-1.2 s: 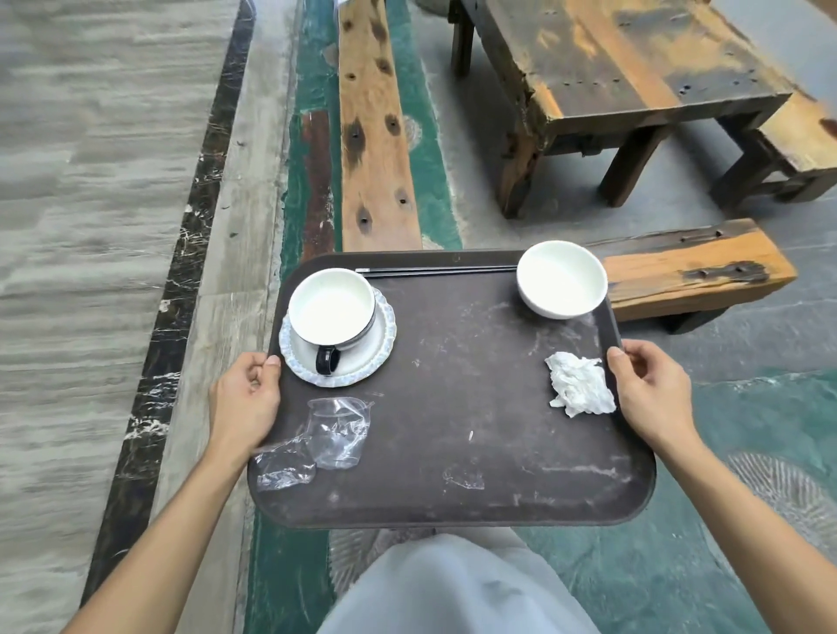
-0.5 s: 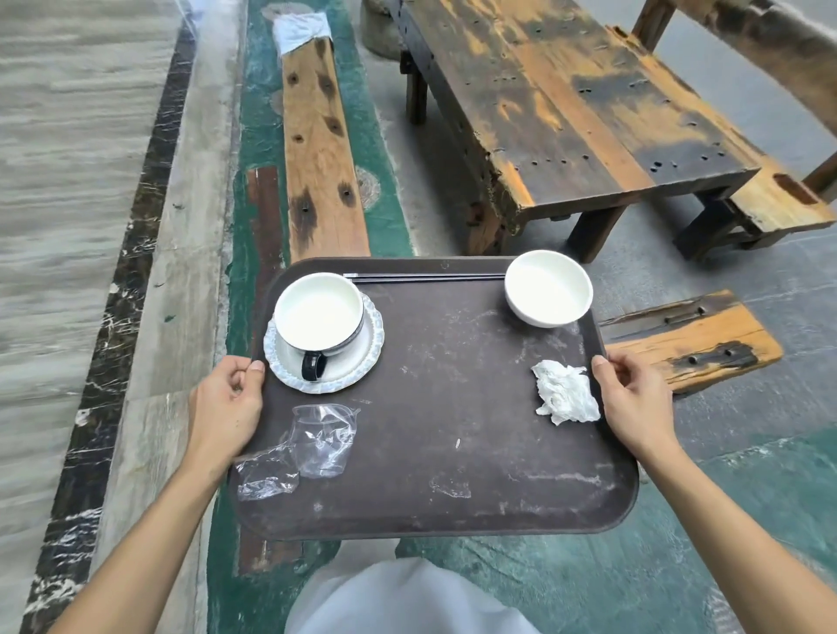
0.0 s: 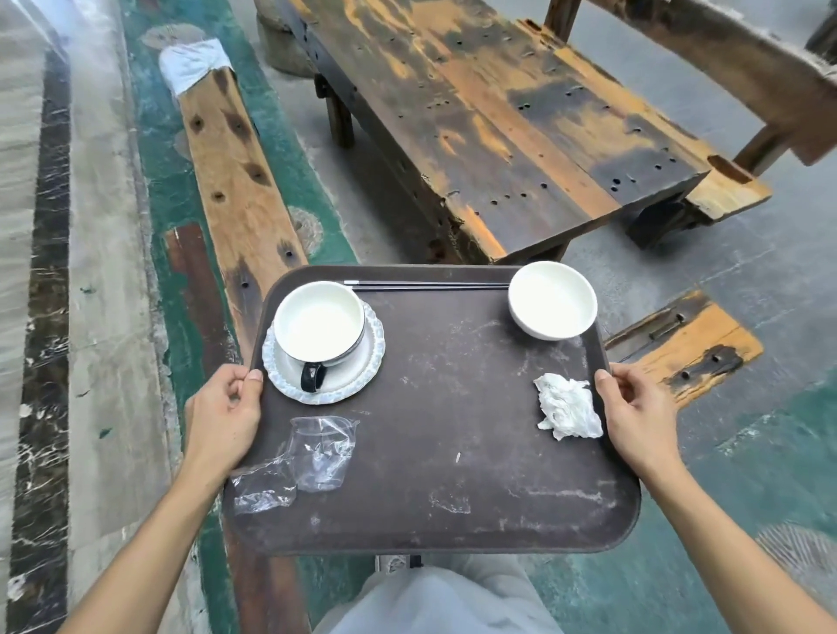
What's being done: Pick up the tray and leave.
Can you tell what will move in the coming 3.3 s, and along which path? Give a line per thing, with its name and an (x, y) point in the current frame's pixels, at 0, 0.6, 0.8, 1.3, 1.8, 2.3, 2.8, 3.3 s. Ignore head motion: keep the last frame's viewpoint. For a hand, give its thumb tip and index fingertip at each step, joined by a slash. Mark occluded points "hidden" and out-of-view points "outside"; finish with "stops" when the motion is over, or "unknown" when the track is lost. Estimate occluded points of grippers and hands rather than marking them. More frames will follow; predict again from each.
dark brown serving tray with dishes: (430, 405) (454, 252) (458, 225) (451, 165) (442, 118) (475, 126) (492, 149) (492, 160)
left hand: (254, 372)/(257, 382) (318, 231)/(320, 241) (330, 202)/(331, 213) (347, 133)/(348, 139) (377, 74)/(374, 80) (427, 83)/(420, 85) (452, 112)/(445, 108) (459, 122)/(452, 119)
right hand: (601, 371)/(594, 375) (578, 225)/(577, 229) (577, 201)/(576, 205) (560, 160)/(558, 164) (533, 144)/(529, 143) (548, 163)/(547, 165) (546, 190)/(548, 191) (538, 203)/(542, 208)

